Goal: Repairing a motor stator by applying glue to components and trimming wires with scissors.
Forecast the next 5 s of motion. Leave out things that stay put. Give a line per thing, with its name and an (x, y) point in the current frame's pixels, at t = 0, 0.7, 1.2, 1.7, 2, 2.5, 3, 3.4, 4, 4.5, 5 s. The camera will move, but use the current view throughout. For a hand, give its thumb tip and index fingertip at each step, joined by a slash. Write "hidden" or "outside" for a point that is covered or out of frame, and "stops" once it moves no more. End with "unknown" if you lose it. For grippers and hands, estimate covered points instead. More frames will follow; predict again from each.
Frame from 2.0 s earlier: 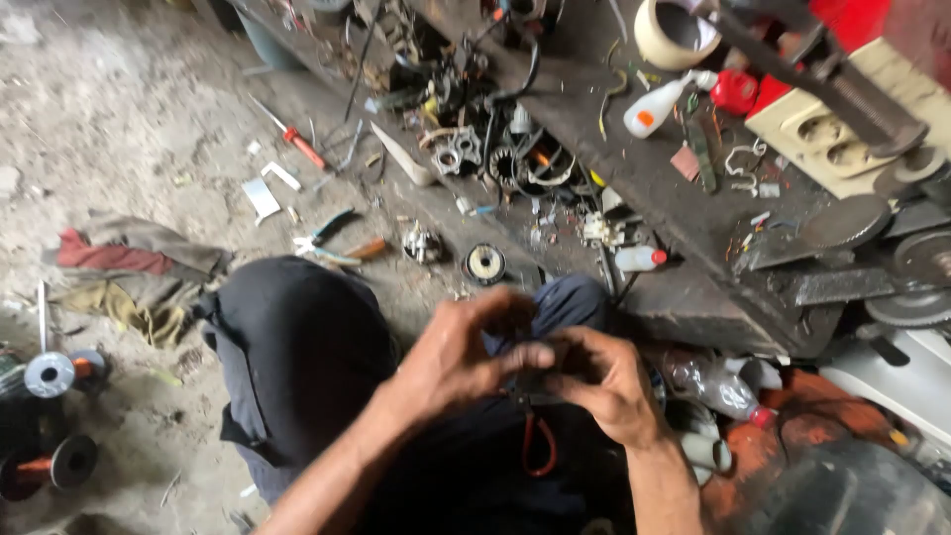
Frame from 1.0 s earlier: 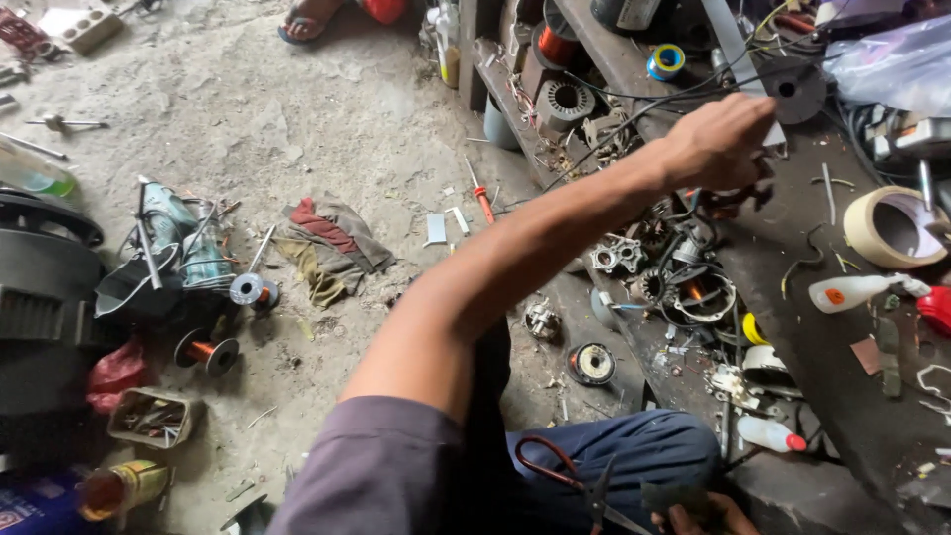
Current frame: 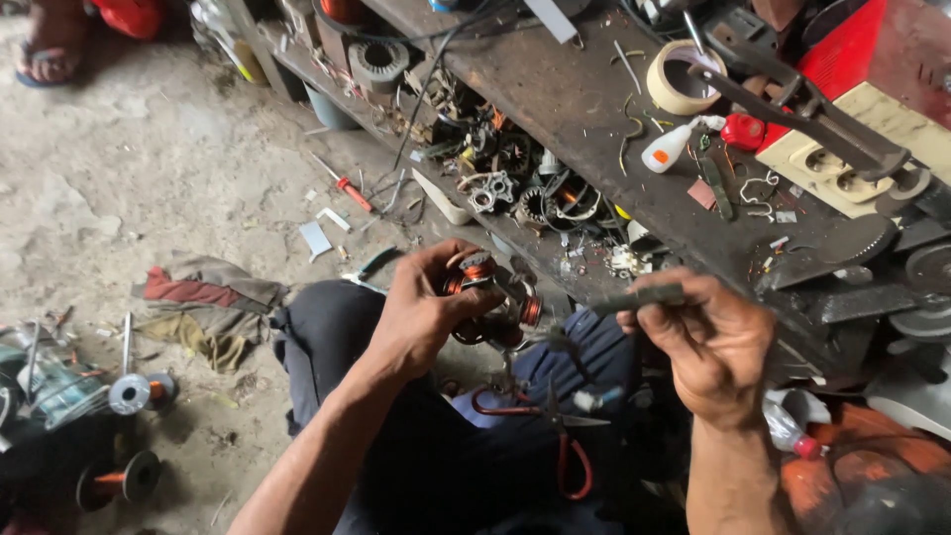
motor stator with copper coils: (492, 294) (479, 290) (475, 289) (473, 286) (471, 284) (461, 284) (462, 288) (454, 287) (377, 316) (348, 327) (364, 304)
dark green insulation sheet: (636, 299) (538, 238) (488, 244) (498, 247) (488, 246) (477, 253) (486, 261) (495, 276) (434, 310) (418, 328) (419, 316)
left hand: (493, 299)/(493, 276) (503, 296)/(476, 272) (501, 295)/(476, 276) (497, 291)/(473, 275) (499, 290)/(475, 275) (498, 290)/(471, 273) (508, 300)/(477, 275) (498, 312)/(472, 279) (399, 315)/(416, 297) (371, 321)/(404, 295) (389, 292)/(422, 267)
right hand: (644, 317)/(650, 294) (555, 244)/(566, 227) (506, 238)/(502, 234) (507, 241)/(524, 245) (500, 244)/(512, 248) (506, 262)/(500, 252) (504, 263)/(500, 270) (521, 279)/(514, 282) (455, 311)/(448, 278) (440, 314)/(442, 315) (433, 322)/(437, 318)

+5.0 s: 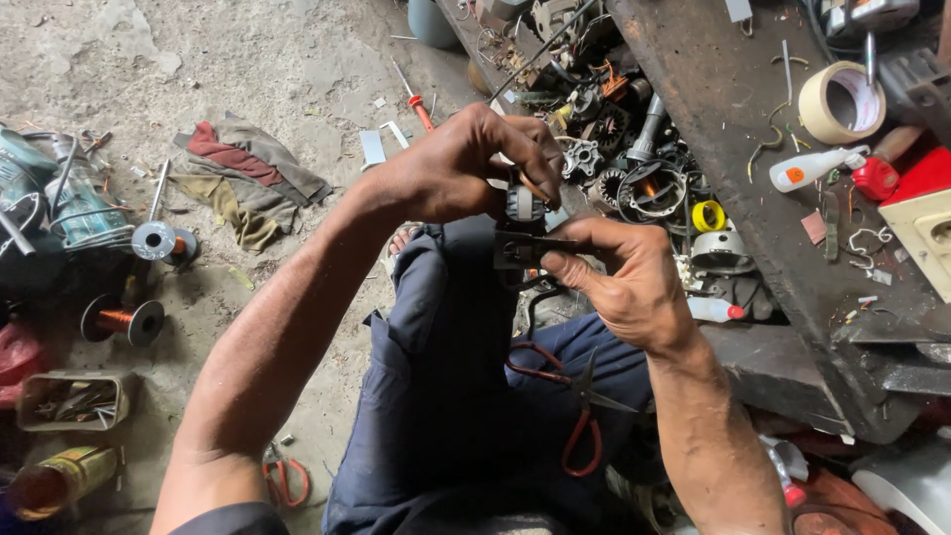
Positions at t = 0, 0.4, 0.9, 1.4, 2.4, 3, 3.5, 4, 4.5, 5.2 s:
motor stator with copper coils: (522, 213) (543, 220) (573, 202) (576, 256) (464, 304) (451, 296) (448, 296) (446, 295) (513, 271) (532, 277)
dark green insulation sheet: (530, 250) (550, 254) (583, 231) (592, 301) (477, 335) (464, 321) (463, 322) (463, 322) (521, 301) (532, 306)
left hand: (514, 216)/(569, 199) (491, 212)/(551, 143) (567, 292)/(557, 177) (559, 357)/(557, 256) (481, 359)/(468, 329) (466, 336)/(452, 318) (466, 334)/(451, 316) (465, 336)/(451, 318) (530, 330)/(520, 307) (537, 330)/(524, 309)
right hand: (544, 260)/(546, 258) (560, 257)/(555, 260) (597, 234)/(590, 236) (611, 315)/(601, 307) (487, 340)/(484, 342) (500, 306)/(492, 315) (495, 306)/(491, 316) (490, 307)/(487, 318) (543, 297)/(539, 321) (554, 309)/(554, 324)

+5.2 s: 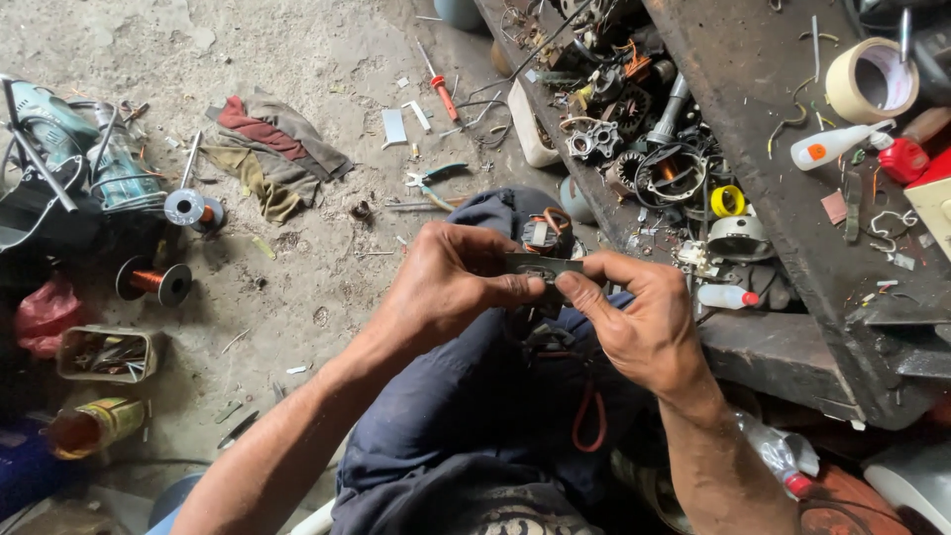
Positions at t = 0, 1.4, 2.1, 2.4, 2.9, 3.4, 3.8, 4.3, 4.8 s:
motor stator with copper coils: (545, 242) (544, 249) (541, 252) (544, 250) (542, 241) (599, 216) (604, 223) (603, 231) (606, 232)
dark green insulation sheet: (544, 270) (541, 280) (537, 286) (537, 282) (540, 276) (619, 195) (624, 214) stops
white glue bottle with orange label: (825, 147) (825, 147) (825, 147) (825, 147) (825, 147) (817, 154) (745, 218) (698, 205) (693, 209)
left hand: (547, 290)/(535, 272) (541, 303)/(531, 276) (532, 311)/(526, 284) (535, 308)/(530, 279) (537, 289)/(526, 272) (625, 200)/(608, 192) (629, 222)/(612, 216) (628, 230)/(617, 221) (628, 234)/(618, 223)
right hand: (566, 275)/(565, 291) (558, 286)/(554, 301) (555, 296)/(550, 307) (559, 292)/(555, 306) (590, 285)/(582, 284) (792, 161)/(845, 149) (726, 237)/(738, 230) (669, 232)/(693, 219) (666, 232)/(691, 222)

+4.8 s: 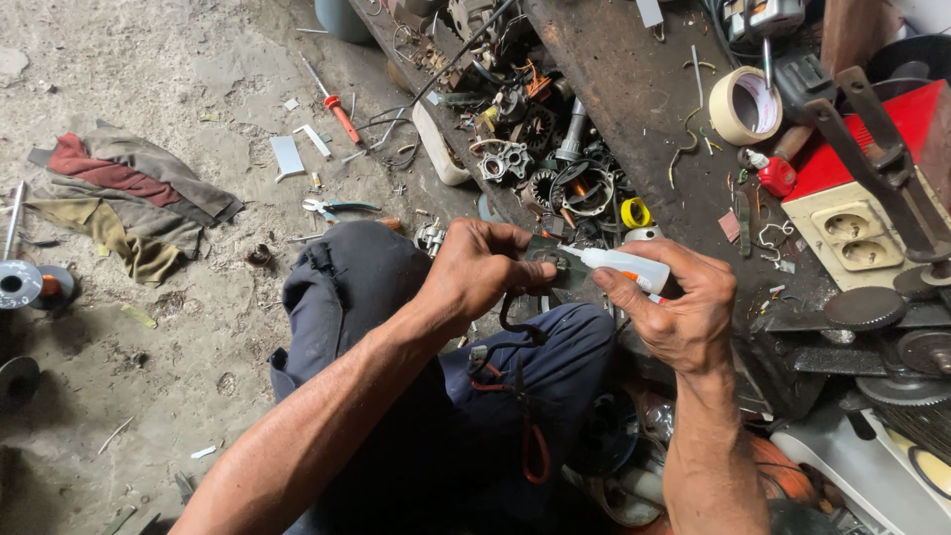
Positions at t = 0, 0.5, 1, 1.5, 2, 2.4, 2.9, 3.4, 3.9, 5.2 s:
motor stator with copper coils: (535, 273) (536, 275) (535, 277) (538, 276) (544, 274) (546, 271) (547, 271) (541, 271) (538, 266) (543, 254)
white glue bottle with orange label: (627, 270) (628, 273) (638, 276) (641, 280) (650, 285) (643, 281) (646, 277) (718, 209) (719, 182) (717, 176)
left hand: (558, 275)/(546, 262) (560, 276)/(550, 265) (557, 277)/(546, 265) (556, 269)/(542, 262) (547, 264)/(534, 257) (555, 259)/(542, 255) (557, 260)/(538, 258) (547, 260)/(534, 252) (544, 258)/(532, 252) (556, 267)/(545, 256)
right hand: (594, 270)/(615, 258) (595, 272)/(614, 264) (606, 276)/(625, 270) (609, 281)/(626, 277) (614, 284)/(630, 281) (606, 278)/(622, 279) (613, 277)/(627, 270) (706, 216)/(722, 201) (702, 183)/(733, 172) (552, 262)/(543, 260)

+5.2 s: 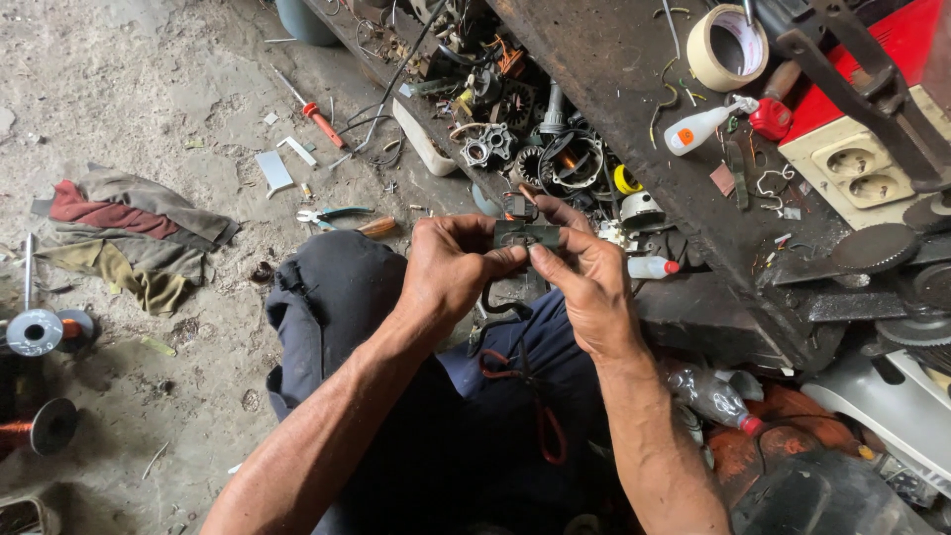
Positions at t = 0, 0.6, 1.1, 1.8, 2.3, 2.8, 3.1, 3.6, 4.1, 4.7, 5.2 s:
motor stator with copper coils: (517, 242) (518, 247) (521, 249) (522, 252) (519, 252) (508, 217) (496, 201) (483, 192) stops
dark green insulation sheet: (526, 238) (527, 241) (529, 245) (529, 243) (528, 245) (523, 216) (513, 201) (498, 192) stops
white glue bottle with orange label: (695, 131) (695, 131) (695, 131) (695, 131) (695, 131) (695, 131) (691, 124) (583, 236) (559, 235) (558, 235) (569, 224)
left hand: (534, 254)/(522, 243) (537, 255)/(526, 244) (532, 257)/(526, 248) (529, 254)/(522, 244) (507, 218)/(513, 239) (477, 198)/(512, 216) (452, 186)/(498, 200) (431, 183)/(483, 195) (429, 184)/(487, 195) stops
right hand: (525, 250)/(517, 248) (543, 250)/(540, 254) (562, 234)/(548, 253) (579, 226)/(574, 194) (585, 211)/(569, 202) (667, 194)/(680, 190) (670, 131)/(696, 120) (561, 244)/(577, 225) (535, 239)/(554, 224) (537, 237)/(553, 224) (547, 233)/(565, 224)

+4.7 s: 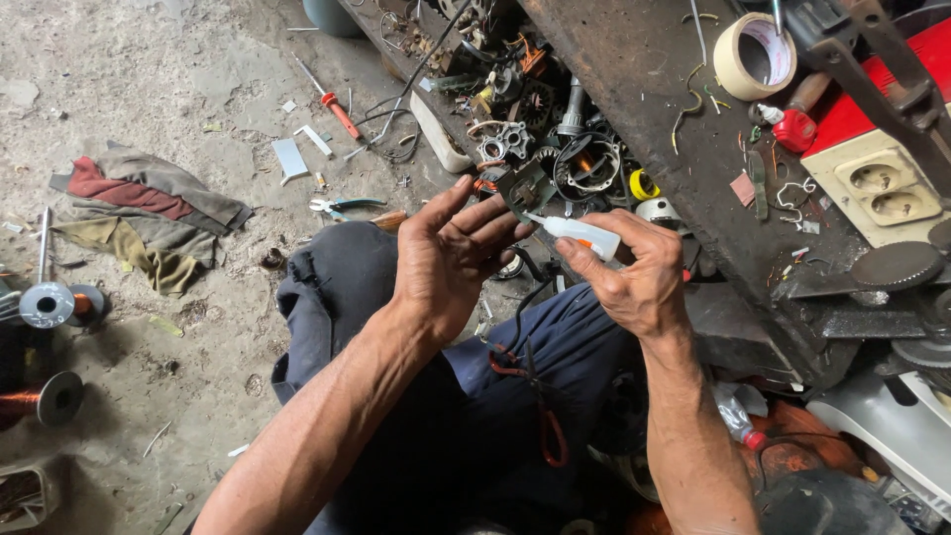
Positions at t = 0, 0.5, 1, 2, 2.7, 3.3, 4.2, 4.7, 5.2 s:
motor stator with copper coils: (510, 187) (510, 184) (509, 183) (510, 183) (506, 181) (505, 182) (496, 168) (494, 173) (509, 181)
dark green insulation sheet: (526, 189) (526, 187) (525, 186) (526, 186) (518, 186) (517, 185) (508, 173) (508, 178) (524, 187)
white glue bottle with orange label: (582, 236) (595, 226) (577, 225) (585, 216) (603, 217) (605, 212) (579, 194) (560, 172) (560, 164)
left hand: (458, 177)/(511, 193) (452, 178)/(513, 194) (449, 178)/(513, 195) (443, 179)/(516, 195) (436, 177)/(505, 191) (432, 178)/(505, 192) (425, 178)/(489, 186) (418, 188)/(486, 193) (433, 188)/(503, 195)
right hand: (561, 238)/(577, 226) (570, 234)/(588, 226) (553, 227)/(569, 217) (560, 218)/(573, 211) (578, 217)/(595, 214) (580, 212)/(594, 209) (568, 198)/(579, 182) (548, 177)/(566, 165) (528, 253)/(517, 216)

